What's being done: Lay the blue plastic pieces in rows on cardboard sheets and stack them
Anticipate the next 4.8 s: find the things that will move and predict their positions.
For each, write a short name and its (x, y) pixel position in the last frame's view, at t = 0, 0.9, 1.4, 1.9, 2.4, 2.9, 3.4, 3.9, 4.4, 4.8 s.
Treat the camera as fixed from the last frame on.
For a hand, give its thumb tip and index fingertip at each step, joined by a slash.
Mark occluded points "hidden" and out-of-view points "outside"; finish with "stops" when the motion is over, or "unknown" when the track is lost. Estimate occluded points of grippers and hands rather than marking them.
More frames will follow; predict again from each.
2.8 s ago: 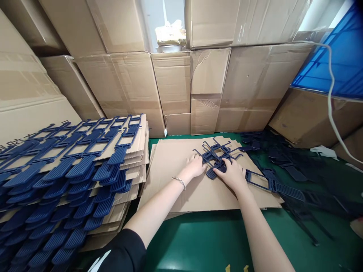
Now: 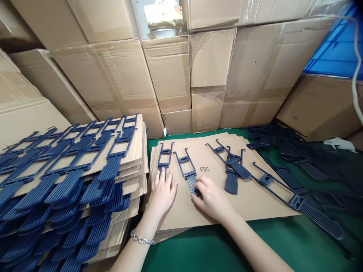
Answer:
blue plastic piece: (189, 172) (186, 161) (185, 160) (181, 160) (179, 159) (178, 159) stops
blue plastic piece: (232, 160) (232, 160) (232, 160) (232, 160) (230, 156) (206, 162) (204, 164) stops
left hand: (174, 182)/(171, 171) (174, 178)/(171, 170) (190, 186)/(193, 174) (186, 185)/(187, 174) (182, 183)/(180, 172) unknown
right hand: (194, 193)/(194, 190) (192, 190)/(188, 178) (195, 188)/(188, 179) (221, 171)/(217, 161) (235, 164)/(237, 158) (209, 173)/(214, 163) (205, 181)/(205, 170) (204, 183)/(202, 175) stops

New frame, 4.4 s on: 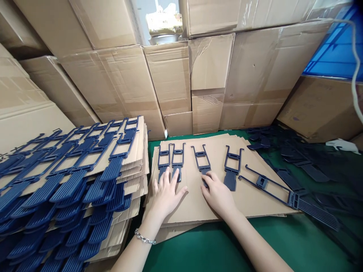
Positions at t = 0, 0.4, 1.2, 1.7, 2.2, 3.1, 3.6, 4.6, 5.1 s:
blue plastic piece: (204, 165) (204, 166) (204, 166) (205, 166) (205, 166) (206, 164) (206, 164) (195, 159) (188, 158)
left hand: (185, 186)/(177, 169) (182, 184)/(174, 169) (180, 178)/(177, 169) (199, 163)/(189, 156) (198, 162)/(188, 155) (179, 170)/(174, 162) (193, 175)/(181, 162) (181, 185)/(169, 170) (177, 186)/(168, 171)
right hand: (204, 184)/(202, 177) (205, 185)/(202, 178) (204, 186)/(201, 176) (204, 186)/(201, 174) (203, 186)/(200, 175) (205, 186)/(202, 170) (204, 187)/(201, 171) (189, 180)/(191, 168) (184, 178)/(185, 168)

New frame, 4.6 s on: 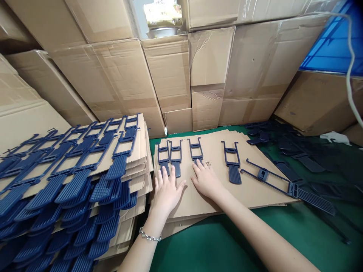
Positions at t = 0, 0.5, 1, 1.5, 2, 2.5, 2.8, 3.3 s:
blue plastic piece: (232, 162) (232, 162) (232, 159) (216, 156) (207, 151) (202, 151) stops
blue plastic piece: (292, 190) (292, 190) (292, 190) (292, 190) (292, 190) (292, 190) (292, 190) (278, 181)
left hand: (184, 181)/(172, 167) (181, 181)/(170, 168) (185, 182)/(178, 164) (206, 203)/(209, 185) (206, 204)/(203, 180) (206, 205)/(205, 182) (205, 204)/(206, 183) (205, 203)/(206, 187)
right hand: (192, 176)/(193, 163) (187, 174)/(187, 164) (214, 167)/(210, 159) (215, 171)/(211, 162) (206, 164)/(202, 151) (204, 167)/(198, 155) (217, 173)/(208, 157) (270, 182)/(270, 173)

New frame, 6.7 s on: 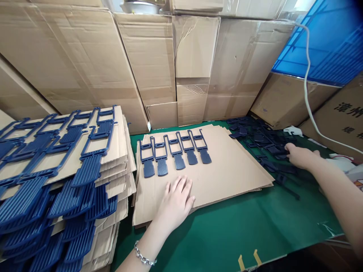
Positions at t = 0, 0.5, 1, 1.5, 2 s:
bunch of blue plastic pieces: hidden (269, 162) (264, 157) (262, 140) hidden
right hand: (289, 152)/(285, 151) (267, 162)/(264, 159) (262, 159)/(264, 157) (266, 142)/(266, 139) unknown

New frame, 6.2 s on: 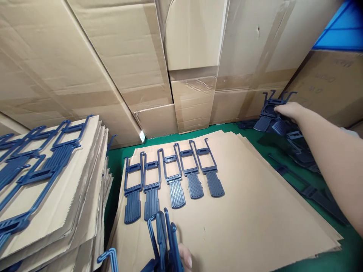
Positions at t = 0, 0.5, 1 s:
bunch of blue plastic pieces: (275, 115) (274, 100) (258, 248)
right hand: (275, 110)/(280, 114) (271, 94)/(273, 92) (219, 195)/(221, 207)

